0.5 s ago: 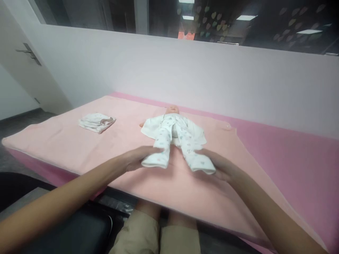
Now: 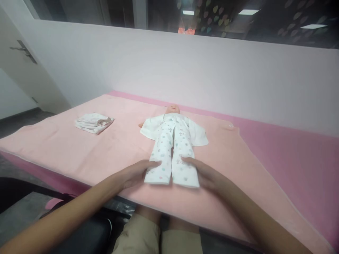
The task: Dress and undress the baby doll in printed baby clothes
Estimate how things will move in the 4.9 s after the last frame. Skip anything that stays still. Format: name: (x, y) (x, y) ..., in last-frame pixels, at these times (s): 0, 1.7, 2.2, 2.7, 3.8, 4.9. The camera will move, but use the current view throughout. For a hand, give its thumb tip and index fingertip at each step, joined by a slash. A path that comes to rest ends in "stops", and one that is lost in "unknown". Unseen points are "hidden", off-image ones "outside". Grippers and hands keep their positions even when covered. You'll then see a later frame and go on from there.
white printed baby pants: (173, 152) (167, 138) (171, 146) (169, 154) (168, 157) (168, 157)
right hand: (182, 156)/(177, 156) (170, 144)/(167, 142) (165, 155)/(161, 154) (187, 163)/(187, 169) (191, 147)/(189, 144) (202, 145)/(209, 144)

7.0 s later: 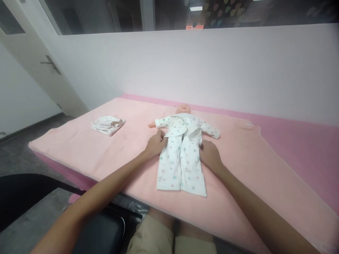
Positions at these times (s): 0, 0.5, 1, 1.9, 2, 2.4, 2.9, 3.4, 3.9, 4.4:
left hand: (167, 137)/(165, 138) (164, 132)/(161, 136) (178, 112)/(174, 115) (177, 133)/(178, 130) (174, 132)/(176, 132) (179, 132)/(177, 133) (186, 120)/(180, 125) (181, 125)/(180, 122) (186, 129)/(181, 130) (183, 130)/(181, 131)
right hand: (197, 145)/(203, 151) (211, 138)/(210, 145) unknown

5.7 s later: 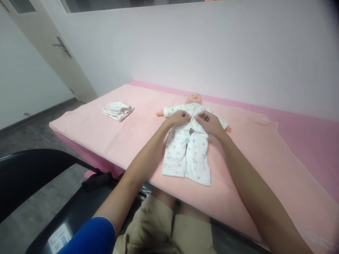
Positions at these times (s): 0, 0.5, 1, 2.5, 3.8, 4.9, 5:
right hand: (196, 118)/(196, 119) (195, 118)/(196, 117) (194, 118)/(196, 116) (195, 107)/(196, 108) (195, 108)/(197, 107) (193, 107)/(194, 107) (193, 107)/(194, 107)

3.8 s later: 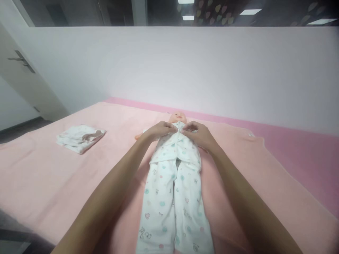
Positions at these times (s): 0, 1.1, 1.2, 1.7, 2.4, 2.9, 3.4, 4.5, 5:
left hand: (177, 133)/(176, 133) (177, 132)/(172, 133) (177, 132)/(172, 133) (179, 132)/(172, 134) (179, 129)/(173, 134) (179, 130)/(174, 134) (178, 130)/(173, 133) (179, 130)/(171, 136) (180, 129)/(169, 135)

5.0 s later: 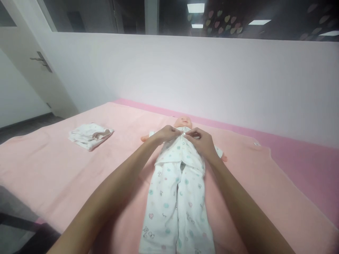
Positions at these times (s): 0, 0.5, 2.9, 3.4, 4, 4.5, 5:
left hand: (186, 134)/(175, 139) (186, 136)/(178, 139) (185, 138)/(183, 139) (186, 136)/(185, 138) (188, 139)/(188, 133) (187, 136)/(189, 135) (184, 147)/(186, 134)

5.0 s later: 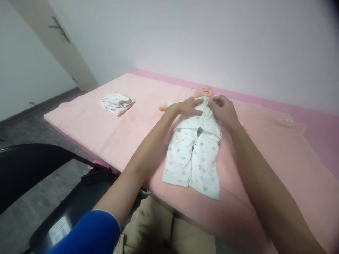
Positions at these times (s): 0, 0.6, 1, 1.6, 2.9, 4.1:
left hand: (201, 113)/(204, 102) (201, 110)/(206, 95) (201, 97)/(201, 97) (203, 98)/(204, 98) (204, 96)/(204, 98) (207, 95)/(204, 97)
right hand: (209, 102)/(210, 102) (212, 99)/(212, 96) (206, 99)/(205, 96) stops

